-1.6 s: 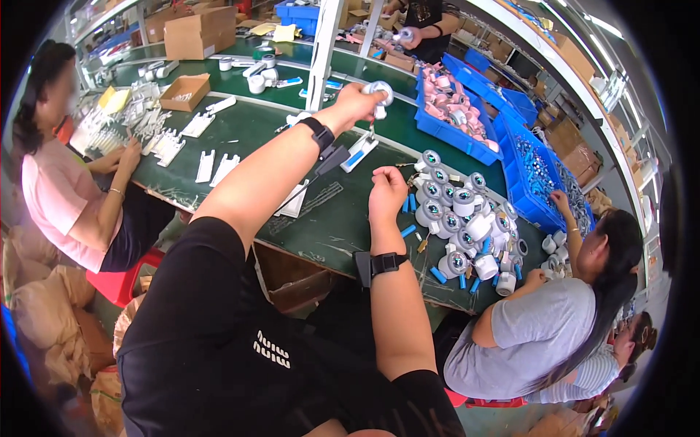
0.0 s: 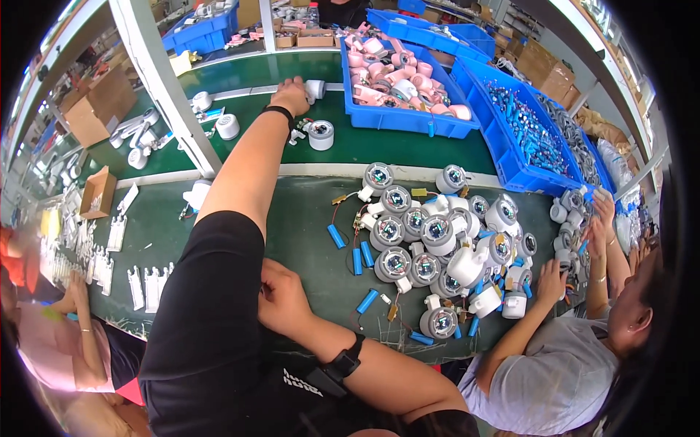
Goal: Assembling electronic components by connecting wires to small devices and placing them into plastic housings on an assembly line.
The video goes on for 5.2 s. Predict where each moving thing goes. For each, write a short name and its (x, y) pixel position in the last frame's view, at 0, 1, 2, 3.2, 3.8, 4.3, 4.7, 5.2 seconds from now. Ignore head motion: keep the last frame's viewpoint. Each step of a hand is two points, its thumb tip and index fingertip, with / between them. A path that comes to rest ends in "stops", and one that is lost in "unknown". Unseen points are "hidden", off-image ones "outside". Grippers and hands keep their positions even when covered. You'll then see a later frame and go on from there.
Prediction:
white fan head with wired battery: (314, 90) (165, 279) (122, 304) (110, 331) (106, 331) (138, 310) (160, 306) (227, 142)
white plastic handle housing: (226, 307) (226, 307) (226, 307) (226, 307) (225, 317) (232, 309) (222, 318) (261, 202)
left hand: (303, 100)/(297, 83) (201, 203)/(216, 196) (190, 257)/(187, 237) (169, 262)/(174, 256) (162, 263)/(168, 260) (204, 263)/(195, 243) (222, 264)/(212, 242) (273, 142)/(267, 144)
right hand: (256, 287)/(251, 281) (277, 236)/(234, 241) (228, 288)/(235, 281) (233, 290)/(225, 277) (220, 304)/(218, 292) (229, 296)/(235, 284) (233, 290)/(236, 283) (286, 243)/(286, 226)

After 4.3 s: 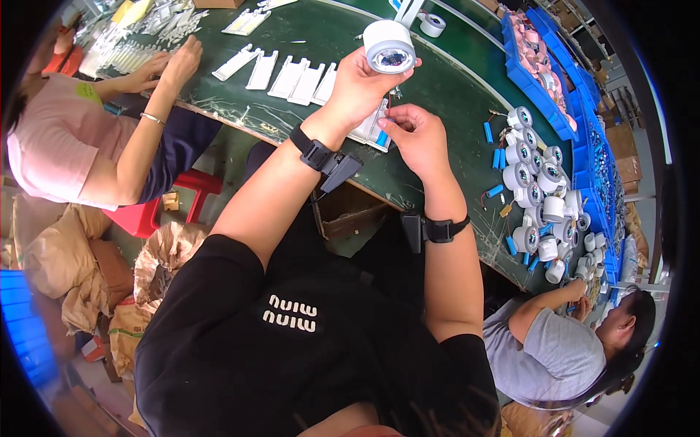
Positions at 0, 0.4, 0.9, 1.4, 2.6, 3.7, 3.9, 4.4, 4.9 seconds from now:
white fan head with wired battery: (388, 48) (414, 63) (492, 19) (501, 32) stops
white fan head with wired battery: (396, 32) (396, 32) (396, 32) (396, 32) (396, 32) (408, 35) (471, 46) (471, 51) (469, 45)
white plastic handle housing: (380, 134) (372, 136) (450, 69) (455, 24) stops
bunch of white plastic housings: (292, 79) (292, 79) (292, 79) hidden (298, 77) (436, 117) stops
left hand: (408, 74)/(407, 54) (412, 87)/(412, 66) (478, 40)/(467, 37) (429, 46)/(433, 43) (302, 101)/(280, 68) (404, 45)/(410, 24) (475, 62)/(465, 37) (463, 40)/(465, 27) (460, 42)/(460, 26)
right hand: (378, 123)/(385, 116) (377, 121)/(386, 116) (445, 111)/(457, 98) (441, 106)/(450, 99) (363, 150)/(389, 87) (475, 123)/(485, 109) (458, 124)/(491, 94) (470, 126)/(454, 117) (478, 124)/(484, 116)

